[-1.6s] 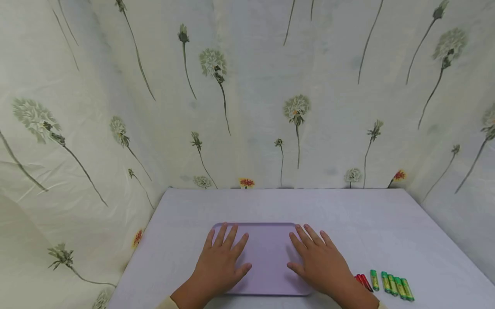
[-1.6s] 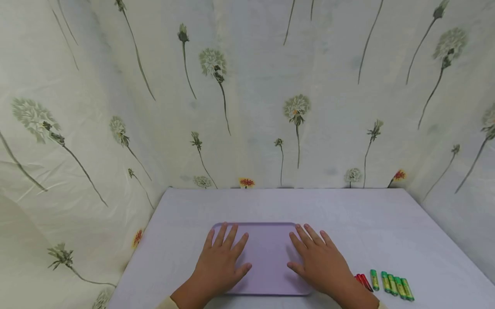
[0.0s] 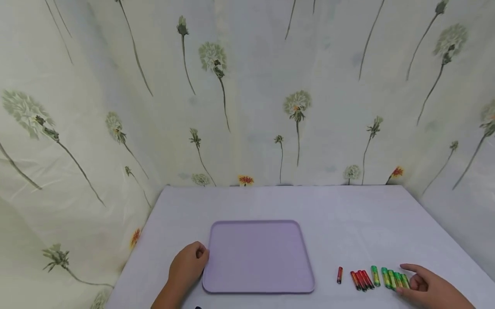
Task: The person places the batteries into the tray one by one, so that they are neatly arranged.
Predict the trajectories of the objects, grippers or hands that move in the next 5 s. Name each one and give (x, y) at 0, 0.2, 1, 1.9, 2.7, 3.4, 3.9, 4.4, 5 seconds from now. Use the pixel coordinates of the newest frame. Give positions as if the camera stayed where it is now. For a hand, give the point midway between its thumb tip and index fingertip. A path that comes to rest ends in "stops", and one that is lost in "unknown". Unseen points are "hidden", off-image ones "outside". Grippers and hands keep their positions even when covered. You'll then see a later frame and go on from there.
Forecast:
green AA battery: (406, 282) (406, 283) (412, 276) (325, 233) (282, 239) (254, 241) (233, 248) (223, 249) (212, 249)
right hand: (401, 275) (401, 280) (409, 274) (328, 232) (289, 238) (262, 241) (242, 248) (231, 250) (222, 250)

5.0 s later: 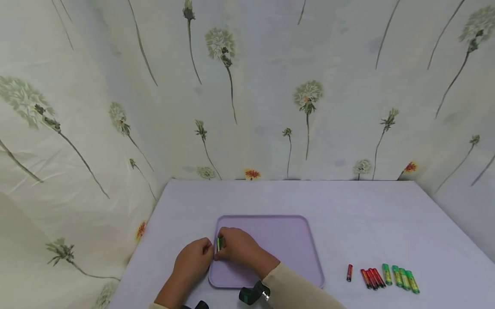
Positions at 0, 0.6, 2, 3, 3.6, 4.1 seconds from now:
right hand: (229, 246) (227, 245) (274, 228) (338, 231) (384, 250) (401, 267)

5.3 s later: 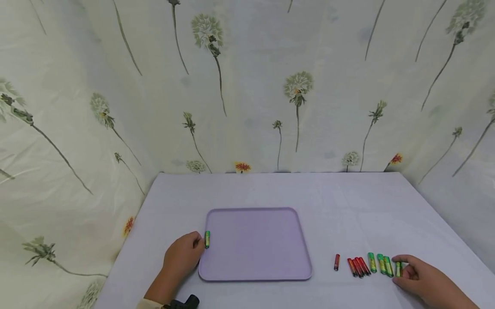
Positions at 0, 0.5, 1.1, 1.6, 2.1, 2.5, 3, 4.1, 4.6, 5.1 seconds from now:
green AA battery: (398, 270) (391, 255) (353, 235) (324, 229) (299, 223) (277, 223) (250, 226) (223, 238) (218, 239) (213, 240)
right hand: (395, 265) (387, 251) (352, 234) (325, 227) (303, 221) (282, 223) (257, 226) (230, 237) (226, 238) (223, 243)

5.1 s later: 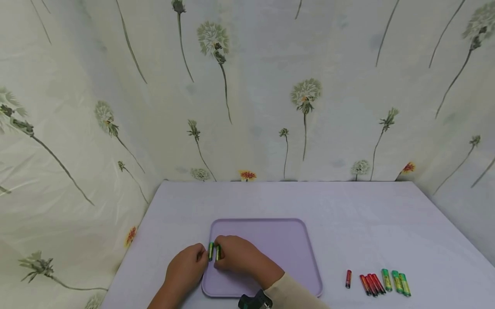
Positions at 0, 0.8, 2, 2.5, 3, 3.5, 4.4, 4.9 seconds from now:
right hand: (228, 255) (225, 253) (226, 246) (241, 245) (266, 242) (316, 236) (387, 254) (401, 270)

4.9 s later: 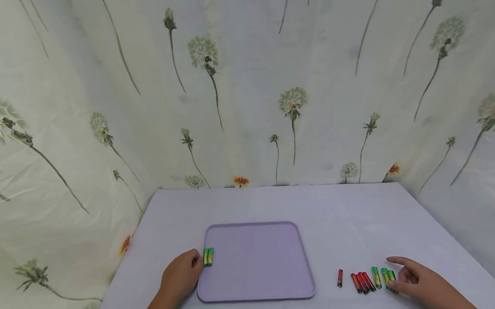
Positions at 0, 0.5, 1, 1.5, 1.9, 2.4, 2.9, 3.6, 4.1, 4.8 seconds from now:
green AA battery: (393, 279) (393, 279) (392, 278) (394, 278) (394, 269) (374, 259) (351, 249) (313, 243) (289, 239) (260, 241)
right hand: (390, 266) (387, 273) (388, 274) (390, 272) (389, 265) (371, 254) (351, 247) (316, 241) (293, 238) (266, 241)

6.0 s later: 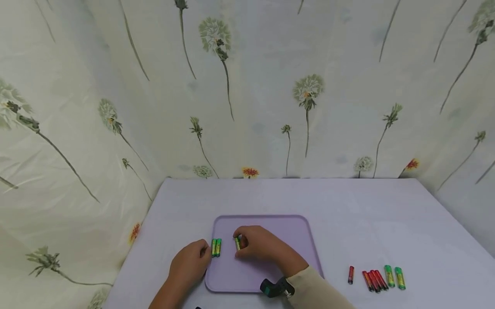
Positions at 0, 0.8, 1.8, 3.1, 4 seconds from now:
green AA battery: (237, 244) (223, 245) stops
right hand: (245, 243) (230, 246) (229, 248) (263, 239) (317, 237)

